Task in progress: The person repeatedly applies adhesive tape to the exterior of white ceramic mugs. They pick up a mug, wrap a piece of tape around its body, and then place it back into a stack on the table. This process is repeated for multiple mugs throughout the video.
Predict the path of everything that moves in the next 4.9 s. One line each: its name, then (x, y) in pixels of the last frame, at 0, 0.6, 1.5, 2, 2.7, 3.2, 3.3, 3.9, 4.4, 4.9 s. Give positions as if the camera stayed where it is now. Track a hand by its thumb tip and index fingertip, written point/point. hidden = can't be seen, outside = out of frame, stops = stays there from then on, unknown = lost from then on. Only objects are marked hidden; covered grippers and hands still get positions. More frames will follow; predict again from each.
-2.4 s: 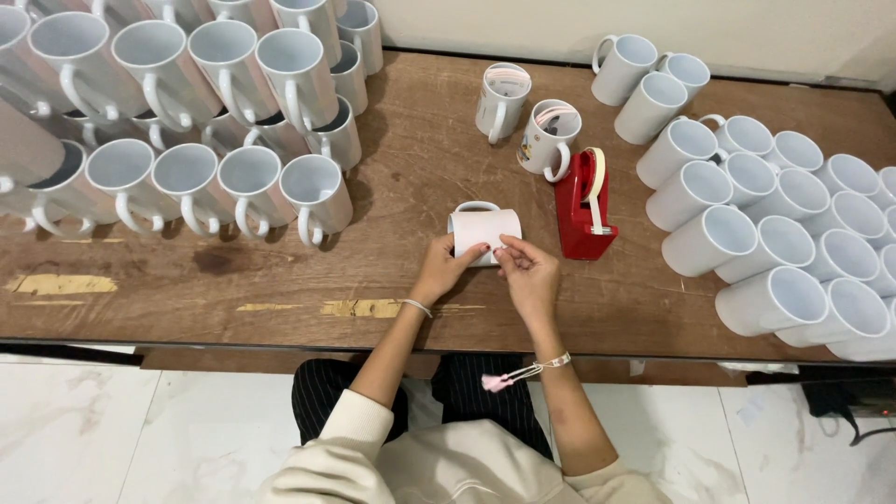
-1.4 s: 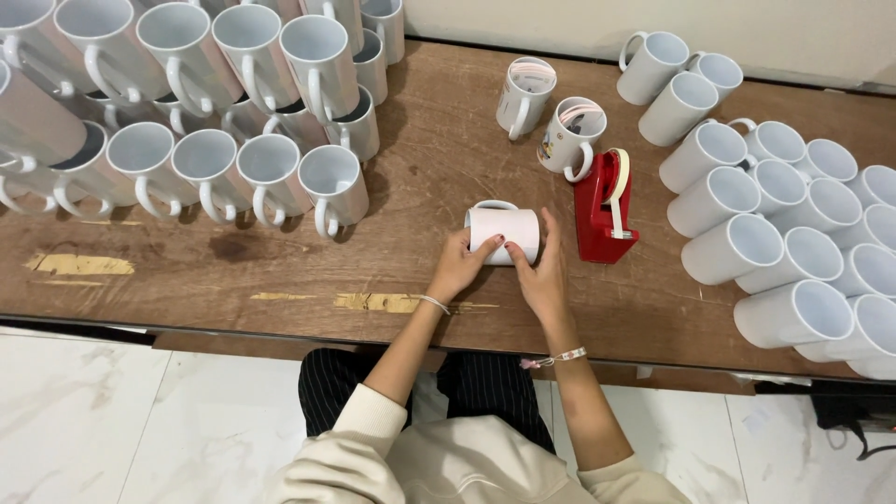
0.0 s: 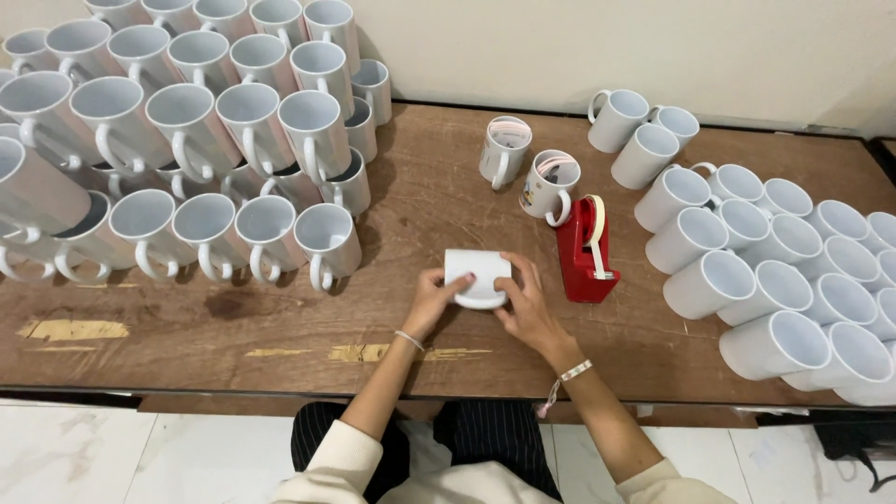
pale pink paper sheet: hidden hidden (495, 202) (478, 272) (482, 279) (482, 280) (481, 279) (485, 266) stops
left hand: (474, 279)/(469, 279) (479, 287)/(468, 281) (466, 283)/(463, 277) (468, 283)/(465, 290) (477, 288)/(472, 260) (482, 293)/(473, 262) (481, 292)/(473, 261) (484, 278)/(475, 248) (491, 285)/(478, 255) (490, 286)/(477, 255)
right hand: (494, 304)/(497, 289) (515, 140)/(518, 136) (494, 206)/(491, 198) (494, 284)/(490, 245) (519, 276)/(508, 259) (519, 278)/(510, 260) (519, 277)/(509, 258) (522, 263)/(513, 245) (598, 272)/(595, 271) (604, 290)/(606, 288)

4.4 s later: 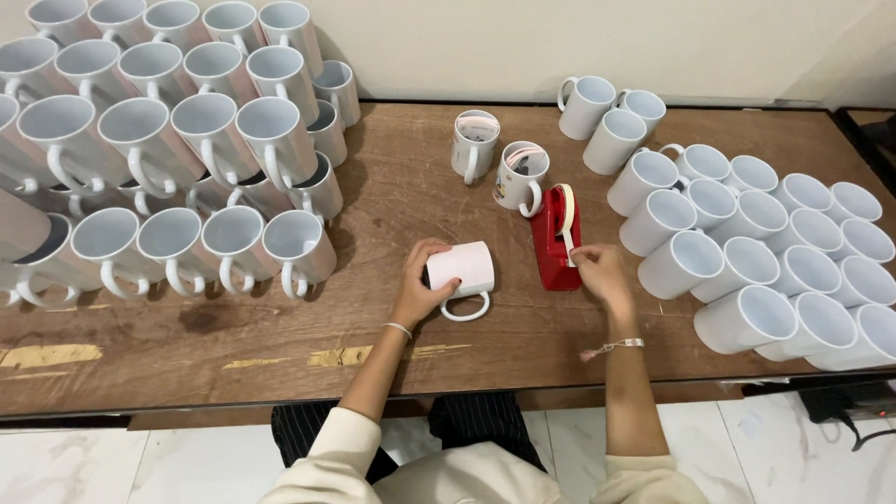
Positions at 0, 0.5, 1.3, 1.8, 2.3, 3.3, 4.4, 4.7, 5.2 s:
left hand: (462, 279)/(448, 250) (461, 280)/(447, 250) (459, 286)/(446, 252) (457, 287)/(444, 252) (459, 291)/(447, 248) (450, 266)/(447, 272) stops
right hand: (572, 257)/(569, 257) (577, 275)/(579, 273) (458, 239)/(456, 238) (451, 248)/(456, 229) (451, 258)/(446, 247) (573, 258)/(575, 252) (475, 283)/(477, 267) (461, 273)/(477, 270) (452, 265)/(458, 242)

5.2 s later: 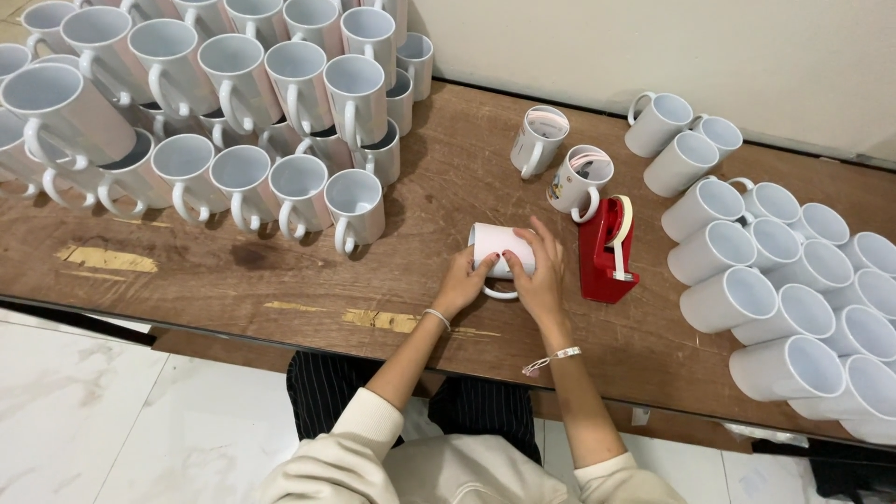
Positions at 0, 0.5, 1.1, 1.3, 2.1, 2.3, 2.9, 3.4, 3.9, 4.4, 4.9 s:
white ceramic mug: (503, 252) (507, 251) (482, 257) (443, 241) (137, 109) (131, 107) (138, 121) stops
white ceramic mug: (728, 301) (728, 301) (728, 301) (728, 301) (728, 301) (728, 301) (728, 301) (753, 293) (738, 287) (506, 268) (494, 274)
pale pink paper sheet: (504, 246) (509, 246) (462, 256) (415, 245) hidden hidden hidden hidden hidden hidden hidden
left hand: (496, 256)/(495, 260) (501, 253)/(495, 259) (518, 282)/(518, 273) (468, 262)/(470, 259) (135, 128)/(146, 111) (134, 131)/(142, 111) (461, 197)/(474, 168) (752, 314)/(770, 305) (732, 320)/(728, 313) (506, 269)/(497, 264) (496, 276)/(486, 277)
right hand: (505, 251)/(516, 231) (499, 279)/(549, 216) (467, 283)/(493, 247) (423, 265)/(445, 236) (131, 155)/(181, 115) (130, 159)/(176, 114) (494, 196)/(509, 172) (700, 312)/(740, 313) (713, 306)/(767, 307) (493, 302)/(528, 247) (574, 195)/(586, 193)

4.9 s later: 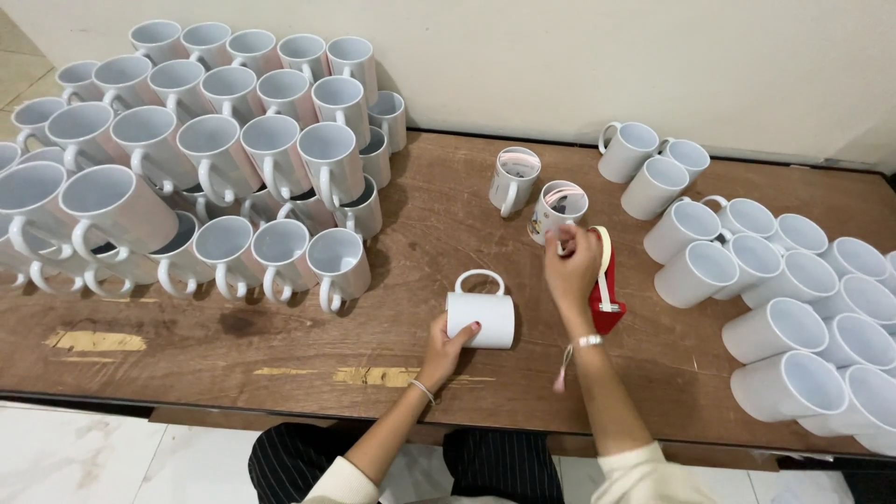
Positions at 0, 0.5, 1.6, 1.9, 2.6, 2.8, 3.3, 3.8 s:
left hand: (482, 322)/(472, 323) (479, 322)/(469, 323) (465, 330)/(468, 320) (471, 337)/(470, 313) (483, 353)/(475, 306) (485, 358)/(476, 307) (486, 362)/(477, 311) (493, 367)/(485, 319)
right hand: (549, 234)/(560, 231) (557, 204)/(554, 208) (462, 314)/(468, 281) (487, 345)/(492, 304) (492, 345)/(496, 304) (493, 347)/(497, 305) (495, 351)/(499, 308) (626, 295)/(618, 299)

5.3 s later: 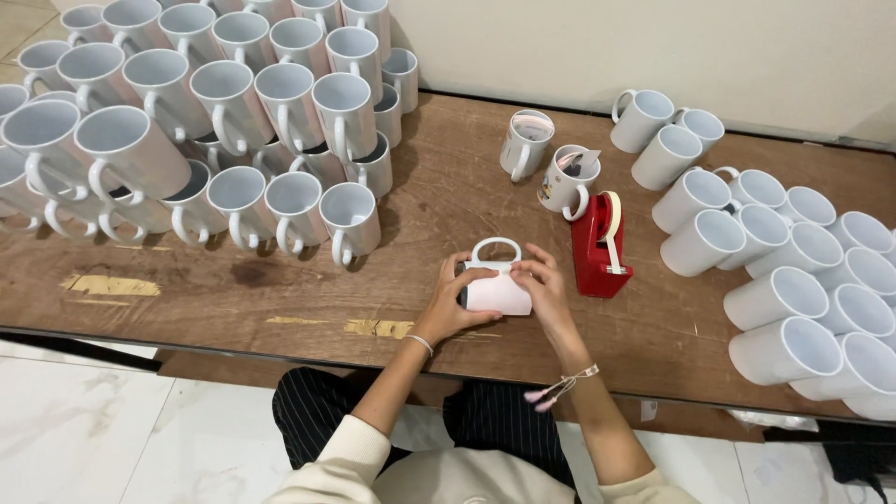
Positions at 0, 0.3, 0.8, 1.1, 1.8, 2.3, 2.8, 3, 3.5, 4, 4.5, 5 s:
white ceramic mug: (496, 287) (496, 285) (495, 288) (497, 286) (497, 270) (498, 271) (498, 273) (498, 271) (495, 270) (496, 268) (497, 279) (487, 283)
pale pink paper sheet: (498, 293) (499, 291) (497, 295) (496, 292) (499, 266) (500, 267) (499, 269) (499, 267) (497, 266) (496, 264) (497, 280) hidden
left hand: (500, 320)/(495, 275) (499, 320)/(494, 274) (498, 323)/(495, 279) (500, 320)/(496, 274) (498, 290)/(483, 293) (496, 289)/(482, 295) (496, 292)/(480, 298) (496, 290)/(479, 298) (496, 288)/(478, 296) (494, 280)/(482, 289) (493, 309)/(488, 301) (474, 249)/(475, 262)
right hand: (515, 273)/(512, 268) (513, 268)/(509, 264) (503, 274)/(523, 241) (503, 266)/(525, 245) (501, 284)/(532, 243) (613, 264)/(615, 263) (612, 285)/(613, 282) (624, 294)/(621, 291) (505, 288)/(519, 289) (503, 274)/(530, 250) (507, 319)/(570, 255) (504, 306)/(503, 292)

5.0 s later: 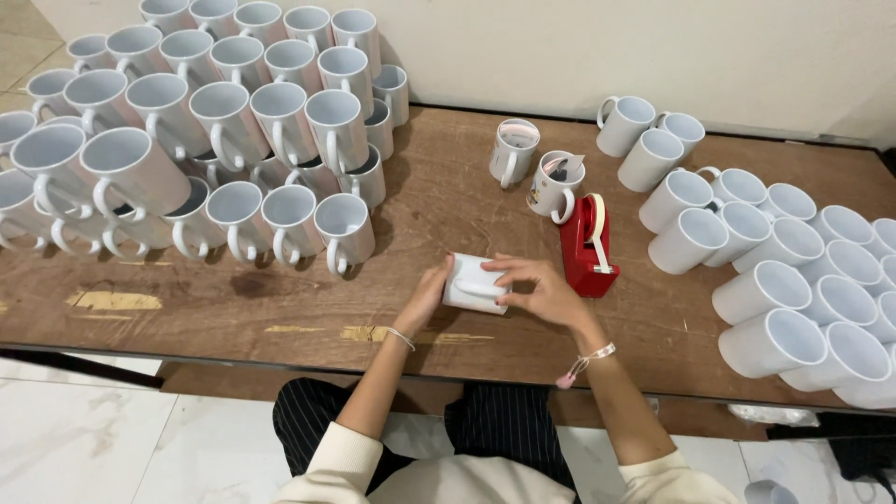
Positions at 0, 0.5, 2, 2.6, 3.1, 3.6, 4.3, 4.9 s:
white ceramic mug: (477, 283) (475, 265) (476, 276) stops
left hand: (464, 250)/(467, 264) (466, 273)/(468, 258) (457, 268)/(466, 260) (478, 291)/(457, 248) (479, 293)/(470, 254) stops
right hand: (494, 304)/(492, 290) (482, 263)/(478, 244) (456, 293)/(454, 263) (481, 287)/(488, 254) (513, 284)/(519, 248) (510, 304)/(517, 252) (502, 308)/(514, 256) (609, 260)/(611, 258)

